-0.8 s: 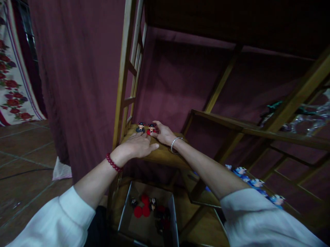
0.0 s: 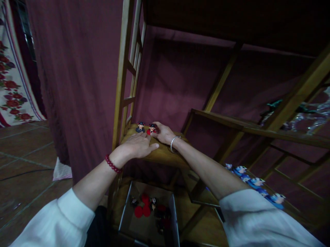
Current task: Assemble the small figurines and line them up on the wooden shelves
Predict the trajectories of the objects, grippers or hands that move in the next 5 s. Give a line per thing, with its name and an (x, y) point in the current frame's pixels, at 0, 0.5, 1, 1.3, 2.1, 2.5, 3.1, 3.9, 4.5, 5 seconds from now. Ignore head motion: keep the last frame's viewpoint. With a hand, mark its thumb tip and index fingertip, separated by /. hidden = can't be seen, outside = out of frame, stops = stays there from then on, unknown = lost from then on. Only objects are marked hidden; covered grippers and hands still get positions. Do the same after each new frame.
left hand: (160, 145)/(153, 136) (160, 145)/(152, 137) (160, 145)/(152, 138) (159, 144)/(153, 137) (159, 144)/(152, 138) (158, 145)/(152, 138) (158, 144)/(151, 141) (162, 152)/(161, 149) (164, 165)/(165, 160) (164, 178)/(169, 170)
right hand: (150, 135)/(150, 124) (151, 134)/(152, 122) (151, 134)/(152, 122) (151, 134)/(152, 123) (151, 134)/(152, 122) (151, 134)/(151, 122) (152, 136)/(154, 124) (161, 150)/(158, 143) (167, 165)/(161, 159) (169, 181)/(161, 167)

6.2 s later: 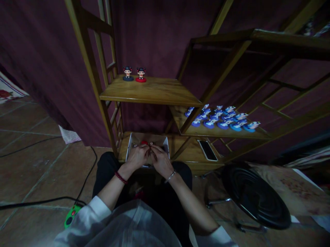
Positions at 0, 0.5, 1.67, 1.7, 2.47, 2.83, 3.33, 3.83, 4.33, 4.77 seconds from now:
left hand: (148, 151)/(151, 151) (145, 160)/(147, 160) (142, 164)/(145, 159) (142, 164)/(145, 159) (143, 161)/(143, 160) stops
right hand: (152, 154)/(146, 147) (150, 161)/(145, 159) (148, 161)/(147, 158) (148, 161)/(147, 159) (150, 161)/(149, 159) (153, 158)/(152, 153) (154, 158)/(154, 155) stops

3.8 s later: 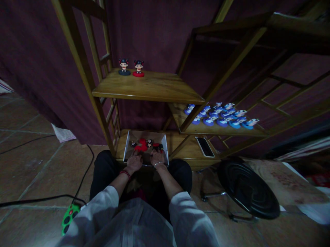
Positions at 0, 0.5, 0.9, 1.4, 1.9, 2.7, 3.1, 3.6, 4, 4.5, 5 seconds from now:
left hand: (142, 159)/(142, 159) (141, 159)/(142, 158) (142, 159)/(142, 157) (141, 159)/(142, 157) (138, 160)/(141, 157) (140, 157)/(143, 151) stops
right hand: (152, 157)/(152, 154) (151, 157)/(151, 155) (151, 158)/(151, 155) (150, 157)/(151, 155) (145, 154)/(146, 152) (143, 151)/(142, 150) (142, 152)/(140, 150) (139, 152)/(139, 150) stops

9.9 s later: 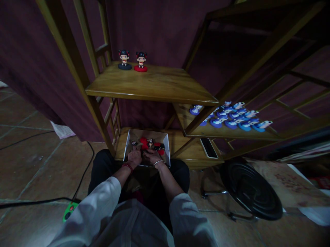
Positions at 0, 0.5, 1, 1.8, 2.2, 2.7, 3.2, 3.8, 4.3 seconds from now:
right hand: (143, 153)/(145, 151) (144, 152)/(146, 150) (144, 151)/(146, 149) (145, 150)/(146, 147) (147, 149)/(148, 148) (147, 150)/(147, 147) stops

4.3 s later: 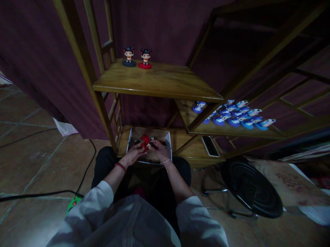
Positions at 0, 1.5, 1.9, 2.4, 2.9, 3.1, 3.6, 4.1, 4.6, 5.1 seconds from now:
right hand: (148, 147)/(149, 143) (147, 145)/(147, 143) (147, 144)/(147, 141) (146, 143)/(147, 142) (146, 145)/(146, 137) (147, 145)/(145, 137) (146, 144)/(146, 140) (145, 144)/(146, 142) (146, 145)/(144, 139) (146, 143)/(144, 137)

